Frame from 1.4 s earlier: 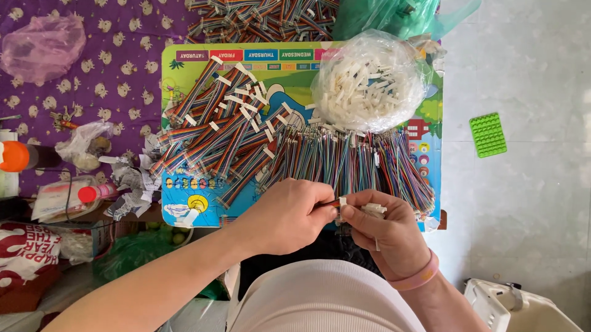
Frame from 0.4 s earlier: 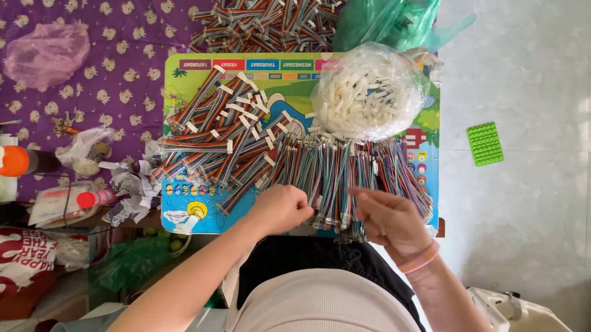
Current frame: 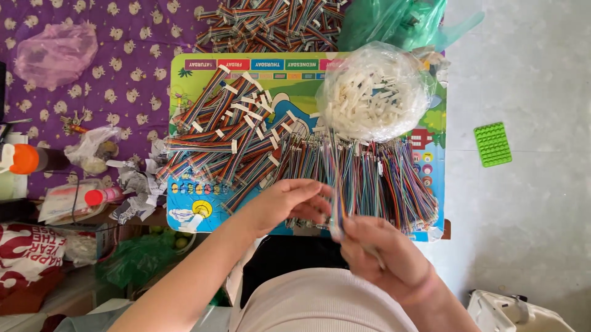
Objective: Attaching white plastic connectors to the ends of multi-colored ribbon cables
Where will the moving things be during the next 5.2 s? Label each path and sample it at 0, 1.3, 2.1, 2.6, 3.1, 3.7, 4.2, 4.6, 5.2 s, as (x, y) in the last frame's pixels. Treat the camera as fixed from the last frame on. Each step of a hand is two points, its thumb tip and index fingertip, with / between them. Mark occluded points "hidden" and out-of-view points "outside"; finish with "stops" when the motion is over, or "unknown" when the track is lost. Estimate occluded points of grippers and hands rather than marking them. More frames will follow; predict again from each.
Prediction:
multi-colored ribbon cable: (336, 184) (345, 179) (333, 225) (332, 226) (332, 234) (320, 209) (316, 220) (308, 236) (300, 238)
handful of white plastic connectors: hidden hidden hidden hidden hidden (381, 204) (377, 207) (380, 233) (388, 241)
white plastic connector: hidden hidden hidden hidden hidden hidden (359, 191) (346, 207) (354, 217)
left hand: (318, 186)/(333, 196) (359, 173)/(365, 184) (370, 201)/(348, 216) (368, 197)/(362, 213) (370, 207)/(370, 216) (350, 180)/(356, 191) (352, 201)/(355, 212) (351, 228)/(349, 239) (350, 233)/(350, 242)
right hand: (346, 223)/(342, 245) (348, 234)/(376, 253) (384, 173)/(358, 177) (385, 175)/(376, 201) (383, 181)/(397, 225) (396, 180)/(350, 165) (378, 191)/(350, 176) (359, 213)/(348, 200) (359, 227)/(355, 218)

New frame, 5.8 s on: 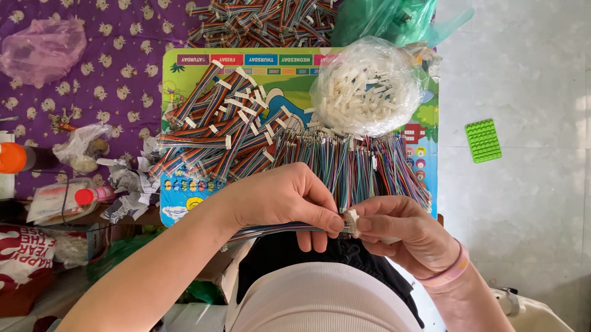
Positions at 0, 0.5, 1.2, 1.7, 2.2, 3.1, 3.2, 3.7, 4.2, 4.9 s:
multi-colored ribbon cable: (288, 228) (288, 225) (287, 231) (288, 232) (288, 235) (293, 234) (294, 233) (310, 226) (301, 224) (296, 220)
handful of white plastic connectors: (389, 239) (391, 238) (391, 242) (390, 224) (387, 220) (390, 227) (390, 225) (394, 218) (389, 219) (381, 217)
white plastic connector: (354, 221) (355, 222) (353, 223) (357, 226) (353, 220) (355, 224) (356, 223) (359, 217) (357, 216) (351, 209)
left hand: (344, 228)/(334, 240) (344, 228)/(332, 237) (343, 231)/(330, 241) (348, 233)/(335, 243) (346, 230)/(334, 242) (348, 234)/(326, 249) (349, 232)/(330, 248) (347, 206)/(330, 220) (348, 219)/(328, 230) (344, 216)/(332, 224)
right hand: (361, 228)/(349, 218) (363, 225)/(350, 224) (361, 225)/(350, 218) (364, 229)/(355, 224) (358, 223)/(354, 219) (354, 229)/(352, 227) (356, 228)/(353, 224) (361, 221)/(359, 218) (360, 220)/(358, 215) (354, 213)/(352, 210)

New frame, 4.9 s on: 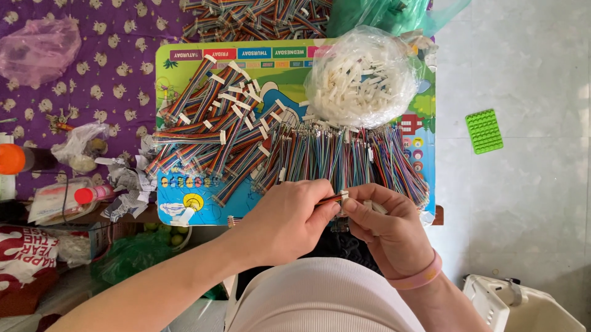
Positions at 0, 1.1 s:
handful of white plastic connectors: (374, 207) (386, 225)
white plastic connector: (344, 200) (356, 201)
left hand: (336, 206)/(324, 215) (345, 199)/(344, 198)
right hand: (347, 204)/(345, 201) (360, 202)/(356, 201)

